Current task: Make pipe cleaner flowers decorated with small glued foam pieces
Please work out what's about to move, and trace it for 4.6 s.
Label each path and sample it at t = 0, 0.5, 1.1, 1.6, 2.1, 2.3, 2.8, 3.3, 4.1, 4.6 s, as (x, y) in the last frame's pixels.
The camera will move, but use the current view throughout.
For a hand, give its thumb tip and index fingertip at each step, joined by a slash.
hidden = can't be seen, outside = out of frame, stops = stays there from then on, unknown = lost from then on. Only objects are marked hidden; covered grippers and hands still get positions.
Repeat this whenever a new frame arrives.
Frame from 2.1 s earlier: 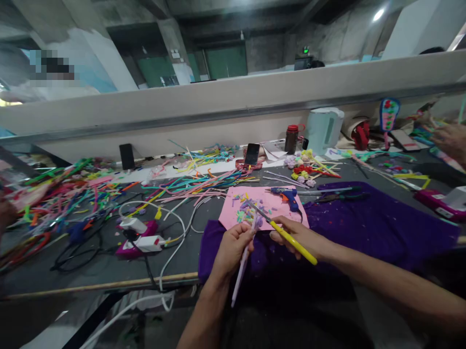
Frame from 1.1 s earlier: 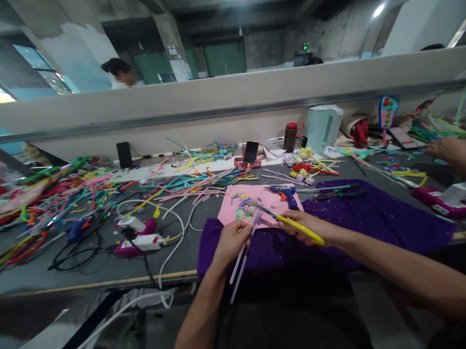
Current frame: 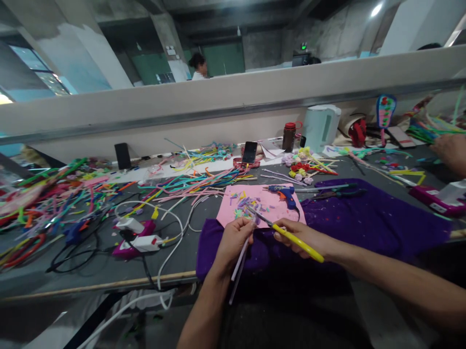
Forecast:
large scissors with yellow and red handles: (280, 230) (281, 221) (278, 232) (278, 225) (281, 218) (286, 227) (278, 230) (278, 223) (276, 232) (278, 224)
plain lilac pipe cleaner: (242, 250) (243, 246) (242, 245) (245, 242) (245, 237) (240, 234) (248, 236) (253, 221) stops
left hand: (256, 223)/(254, 231) (252, 222)/(250, 230) (255, 219)/(253, 227) (257, 222)/(254, 229) (252, 223)/(250, 230) (248, 220)/(246, 227) (257, 221)/(254, 228) (253, 222)/(251, 229) stops
right hand: (276, 236)/(275, 234) (276, 226)/(279, 227) (275, 242)/(274, 239) (275, 233)/(274, 232) (276, 223)/(279, 225) (281, 234)/(283, 235) (274, 239)/(274, 235) (274, 227)/(275, 230) (272, 241)/(272, 239) (275, 231)/(276, 232)

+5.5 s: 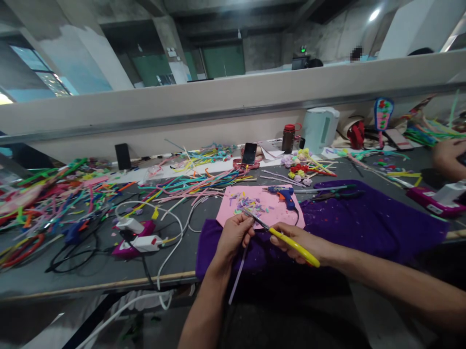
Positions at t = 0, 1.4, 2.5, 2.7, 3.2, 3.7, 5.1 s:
large scissors with yellow and red handles: (275, 233) (309, 214) (348, 212) (346, 213) (350, 211) stops
lilac pipe cleaner flower with long stem: (242, 261) (242, 261) (242, 261) (242, 261) (242, 261) (241, 247) (259, 218)
left hand: (254, 218)/(252, 226) (237, 208)/(237, 209) (231, 207)/(229, 207) (231, 209)/(230, 208) (251, 235)/(246, 235) (249, 224)/(248, 232) (245, 202)/(247, 200)
right hand: (271, 241)/(271, 239) (304, 226)/(298, 218) (352, 217)/(338, 200) (352, 216)/(343, 202) (311, 221)/(302, 207) (282, 215)/(275, 205) (251, 209)/(255, 213)

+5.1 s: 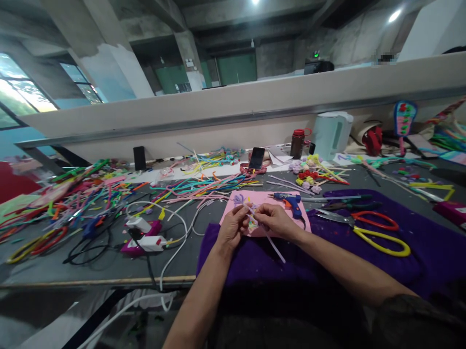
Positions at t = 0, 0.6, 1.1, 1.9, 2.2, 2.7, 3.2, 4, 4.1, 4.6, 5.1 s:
blue hot glue gun with orange trigger: (291, 202) (291, 202) (291, 202) (290, 185) (290, 188) (300, 181) (294, 177) (277, 189) stops
lilac pipe cleaner flower with long stem: (261, 227) (263, 233) (259, 227) (256, 229) (263, 238) (270, 251) (265, 225) (261, 220) stops
left hand: (249, 208)/(251, 206) (253, 209)/(255, 209) (250, 209)/(246, 211) (247, 211)/(245, 212) (270, 221)/(268, 222) (288, 226)/(288, 230) (259, 200)/(260, 201) (252, 199)/(251, 200) stops
right hand: (254, 215)/(258, 220) (254, 213)/(258, 219) (267, 203)/(268, 210) (296, 192)/(298, 197) (294, 194)/(295, 199) (301, 183)/(304, 189) (296, 182)/(297, 186) (280, 202)/(275, 203) (279, 203)/(275, 204) (277, 204)/(277, 202) (276, 206)/(275, 203)

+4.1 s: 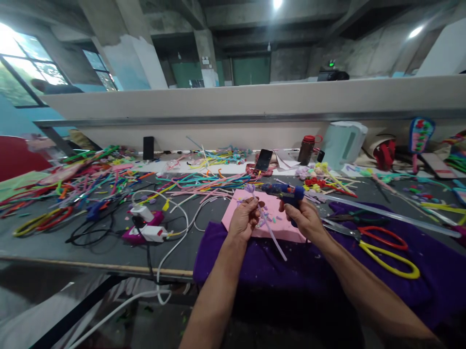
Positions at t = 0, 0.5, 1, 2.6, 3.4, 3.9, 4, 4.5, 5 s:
blue hot glue gun with orange trigger: (286, 193) (285, 195) (283, 195) (291, 198) (295, 202) stops
lilac pipe cleaner flower with long stem: (266, 221) (266, 222) (266, 223) (260, 221) (245, 226) (247, 229) (248, 228) (254, 230) (258, 237)
left hand: (259, 200)/(257, 202) (259, 201)/(257, 202) (259, 201)/(258, 201) (255, 200)/(255, 200) (243, 202)/(245, 202) (245, 204)/(247, 204) (246, 204)/(247, 205) (252, 207)/(253, 211) (256, 211)/(257, 218)
right hand: (287, 206)/(282, 208) (285, 208)/(284, 206) (283, 210)/(282, 206) (289, 199)/(290, 205) (264, 204)/(261, 204) (260, 205)/(260, 206) (262, 205)/(261, 205) (260, 209)/(260, 210) (259, 212)/(260, 215)

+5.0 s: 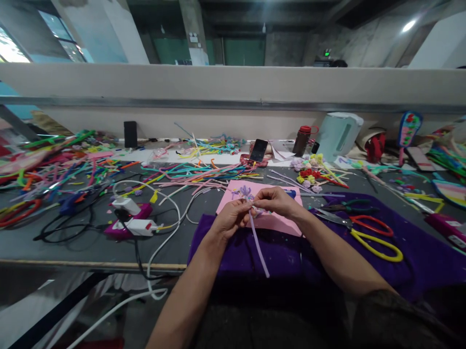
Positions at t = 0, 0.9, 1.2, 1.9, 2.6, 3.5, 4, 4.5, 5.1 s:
lilac pipe cleaner flower with long stem: (254, 229) (251, 232) (251, 230) (241, 235) (236, 241) (234, 241) (234, 239) (249, 222) (253, 222)
left hand: (253, 203)/(253, 209) (252, 204)/(255, 208) (250, 203)/(251, 206) (254, 208)/(256, 214) (258, 215)/(257, 224) (259, 215)/(259, 225) (257, 214)/(258, 222) (244, 197)/(250, 199) (245, 198)/(248, 199)
right hand: (255, 204)/(256, 207) (260, 200)/(257, 204) (260, 199)/(255, 194) (268, 196)/(265, 195) (266, 205)/(262, 205) (267, 205)/(263, 207) (266, 203)/(259, 202) (253, 201)/(254, 210) (246, 208)/(251, 219)

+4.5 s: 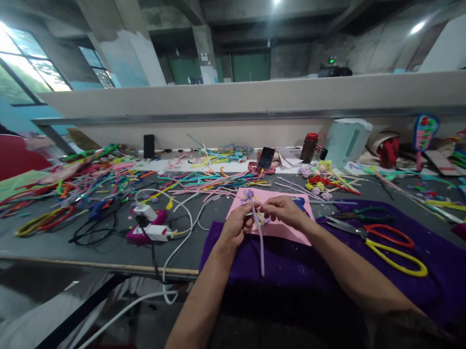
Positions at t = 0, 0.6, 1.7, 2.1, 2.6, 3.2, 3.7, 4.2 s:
blue hot glue gun with orange trigger: (299, 203) (299, 203) (297, 197) (300, 182) (286, 191) (280, 197) (279, 198) (278, 201)
lilac pipe cleaner flower with long stem: (258, 229) (263, 229) (264, 237) (262, 234) (266, 227) stops
left hand: (253, 203)/(259, 206) (255, 204)/(257, 205) (265, 211)/(265, 214) (255, 204)/(258, 207) (253, 204)/(254, 204) stops
right hand: (262, 208)/(263, 216) (255, 214)/(261, 226) (299, 204)/(306, 209) (302, 191)/(300, 192) (288, 208)/(284, 197) (281, 211)/(279, 206) (280, 212)/(280, 206) (279, 215)/(283, 213)

